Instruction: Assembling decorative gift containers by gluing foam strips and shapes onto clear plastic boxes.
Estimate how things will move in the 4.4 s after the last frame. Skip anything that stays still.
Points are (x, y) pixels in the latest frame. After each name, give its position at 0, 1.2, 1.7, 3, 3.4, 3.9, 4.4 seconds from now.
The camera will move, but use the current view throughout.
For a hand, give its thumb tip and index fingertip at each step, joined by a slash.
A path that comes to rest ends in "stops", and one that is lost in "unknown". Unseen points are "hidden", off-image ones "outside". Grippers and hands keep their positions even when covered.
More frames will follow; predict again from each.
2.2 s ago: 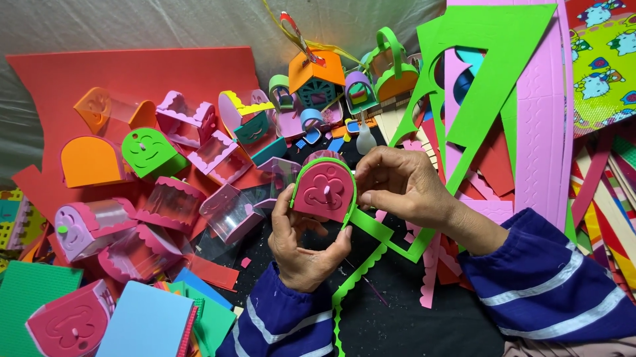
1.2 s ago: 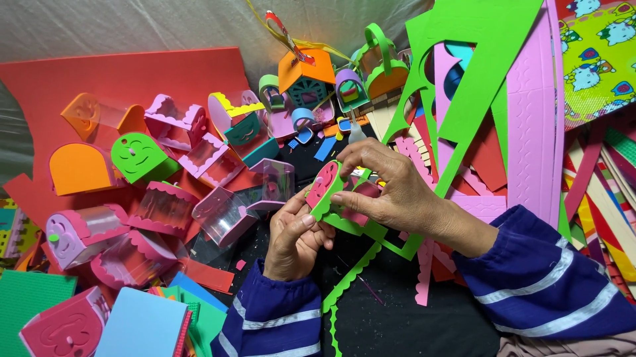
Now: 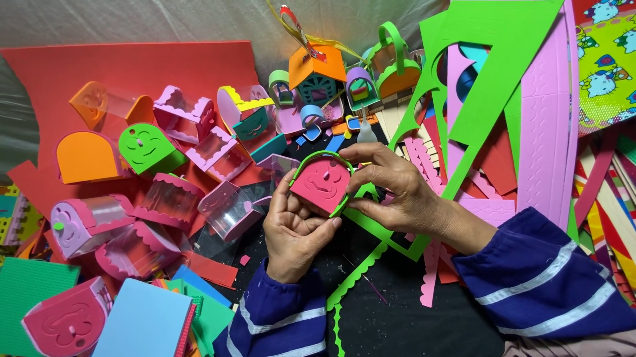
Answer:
green scalloped foam strip: (332, 156) (337, 177) (351, 186) (353, 176) (338, 165) (330, 172) (335, 167)
left hand: (339, 222)/(295, 170) (321, 214)/(314, 189) (325, 217)/(329, 196) (316, 204)/(313, 186) (279, 190)/(282, 177) (288, 190)/(296, 182) (296, 191)/(303, 183)
right hand: (344, 200)/(347, 189) (366, 201)/(354, 184) (362, 192)/(373, 186) (365, 190)/(356, 164) (384, 177)/(369, 166) (347, 214)/(339, 184) (347, 201)/(345, 171)

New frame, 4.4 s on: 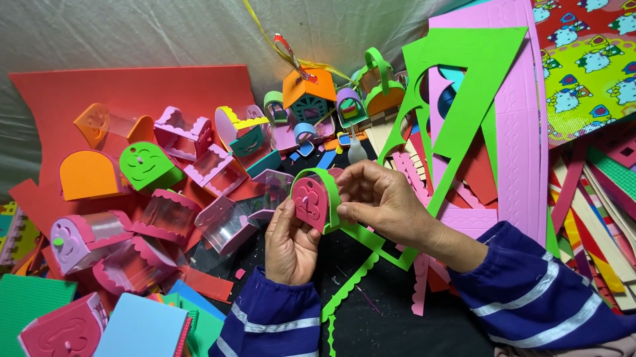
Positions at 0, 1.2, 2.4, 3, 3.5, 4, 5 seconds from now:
clear box with dark pink arched ends and green trim: (314, 199) (299, 207) (312, 207) (314, 208) (315, 210) (319, 211) (320, 210)
green scalloped foam strip: (327, 180) (321, 202) (326, 196) (326, 209) stops
left hand: (291, 204)/(297, 196) (265, 207)/(263, 193) (299, 213)/(284, 190) (310, 217)/(297, 197) (312, 218)/(299, 198) (305, 218)/(300, 204) (303, 220)/(304, 208)
right hand: (338, 211)/(336, 183) (365, 224)/(334, 205) (337, 206)/(327, 191) (336, 209)/(321, 202) (334, 218)/(321, 203) (336, 206)/(320, 191) (339, 214)/(323, 207)

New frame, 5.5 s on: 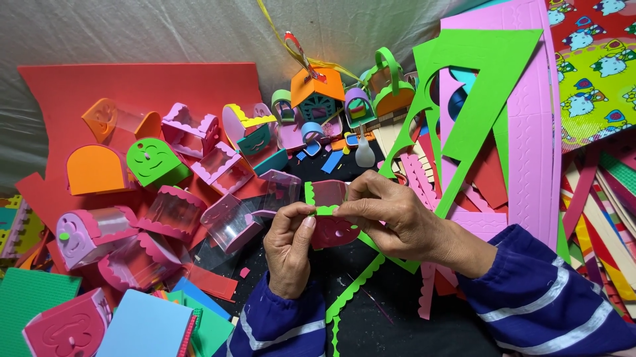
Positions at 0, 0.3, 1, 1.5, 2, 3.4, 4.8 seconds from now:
clear box with dark pink arched ends and green trim: (331, 211) (329, 210) (321, 219) (318, 220) (315, 221) (342, 228) (351, 194)
green scalloped foam strip: (331, 210) (331, 211) (356, 232) (342, 219) (340, 234) (357, 215) (367, 191)
left hand: (311, 220)/(312, 209) (315, 222)/(314, 210) (304, 212)/(295, 207) (301, 213)/(291, 208) (289, 208)/(283, 207) (314, 210)/(314, 207) (334, 221)/(331, 223)
right hand: (351, 213)/(334, 210) (350, 215)/(333, 211) (344, 218)/(324, 207) (337, 225)/(325, 205) (335, 218)/(322, 203) (333, 257)/(328, 202) (340, 223)/(352, 168)

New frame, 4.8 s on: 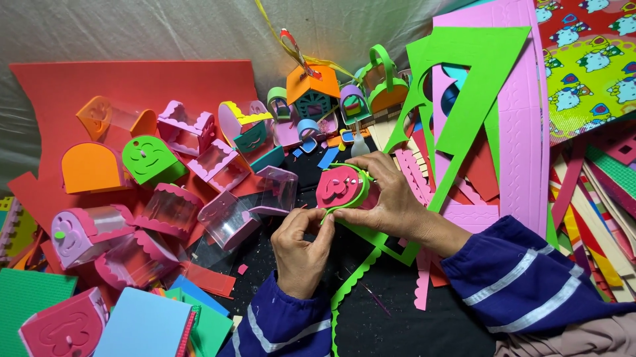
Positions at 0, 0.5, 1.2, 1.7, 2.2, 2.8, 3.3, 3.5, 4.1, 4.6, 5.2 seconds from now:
clear box with dark pink arched ends and green trim: (346, 189) (316, 200) (316, 200) (316, 200) (316, 200) (316, 200) (316, 200) (316, 200) (315, 202) (317, 207) (314, 212)
green scalloped foam strip: (362, 185) (293, 149) (286, 144) (318, 147) (324, 150) (276, 140) (276, 140) (267, 142) (306, 126) (341, 167) (352, 154)
small scissors with pink and black handles: (383, 177) (383, 177) (397, 159) (347, 217) (344, 218) (394, 170) hidden hidden hidden hidden hidden
small green foam offcut: hidden hidden hidden hidden hidden (289, 226) (314, 267) stops
left hand: (330, 215)/(326, 218) (290, 203)/(290, 205) (293, 203)/(291, 199) (311, 212)/(313, 205) (314, 213)/(315, 210) (300, 226)/(297, 225) (294, 206)/(277, 187) (305, 211)/(283, 183) (318, 222)/(295, 178) (320, 217)/(290, 180) (315, 216)/(288, 189)
right hand: (335, 217)/(347, 163) (394, 173)/(390, 175) (406, 188)/(401, 145) (347, 240)/(340, 202) (345, 245)/(339, 210) (394, 180)/(385, 156) (403, 181)/(400, 179) (319, 149)/(309, 146) (320, 162)/(316, 147) (342, 190)/(348, 189) (348, 185)/(345, 175)

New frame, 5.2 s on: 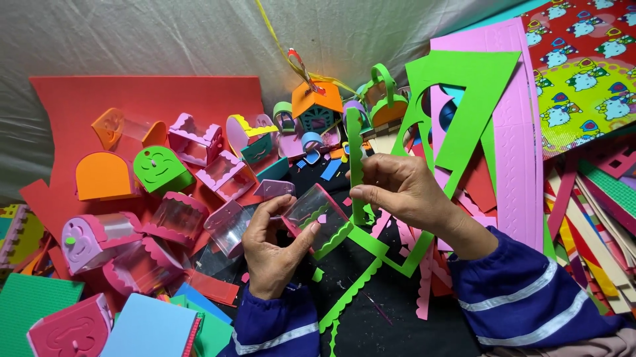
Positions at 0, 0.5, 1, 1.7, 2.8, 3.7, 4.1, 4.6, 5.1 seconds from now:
clear box with dark pink arched ends and green trim: (317, 220) (329, 225) (328, 228) (328, 230) (325, 232) (316, 216) stops
green scalloped foam strip: (356, 165) (342, 173) (321, 183) (346, 187) (338, 192) (319, 167) (318, 171) (339, 174) (329, 178)
left hand: (319, 224)/(293, 198) (329, 228)/(303, 198) (333, 229)/(309, 204) (326, 228)/(309, 203) (325, 230)/(309, 206) (338, 238)/(295, 186) (328, 232)/(290, 185) (330, 233)/(293, 186) (325, 231)/(291, 187)
right hand: (351, 194)/(348, 185) (351, 197)/(342, 163) (340, 205)/(333, 184) (345, 198)/(333, 188) (336, 216)/(326, 198) (327, 219)/(324, 181) (326, 223)/(323, 189) (331, 221)/(313, 197) (331, 219)/(311, 197)

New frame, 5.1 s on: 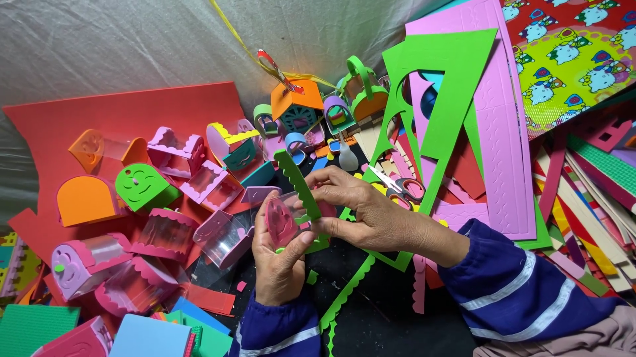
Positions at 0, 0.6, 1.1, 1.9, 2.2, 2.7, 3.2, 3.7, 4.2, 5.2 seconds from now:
clear box with dark pink arched ends and green trim: (297, 218) (309, 192) (297, 196) (298, 196) (298, 195) (300, 200) (301, 203) (312, 209) (295, 206) (285, 204)
green scalloped foam strip: (299, 184) (334, 138) (325, 144) (351, 171) (352, 173) (348, 174) (330, 190) (324, 179) (317, 179) (369, 173)
left hand: (310, 234)/(275, 192) (299, 228)/(275, 212) (307, 229)/(305, 216) (301, 227)/(298, 212) (301, 227)/(298, 212) (308, 227)/(301, 214) (309, 227)/(299, 218) (302, 228)/(296, 209) (287, 228)/(277, 205) (284, 223)/(271, 202)
right hand: (310, 225)/(288, 204) (322, 187)/(315, 166) (312, 200)/(309, 173) (317, 208)/(324, 205) (316, 208)/(323, 209) (316, 209)/(324, 205) (313, 217)/(315, 211) (331, 198)/(323, 160) (376, 141)/(387, 90) (364, 174)/(373, 165)

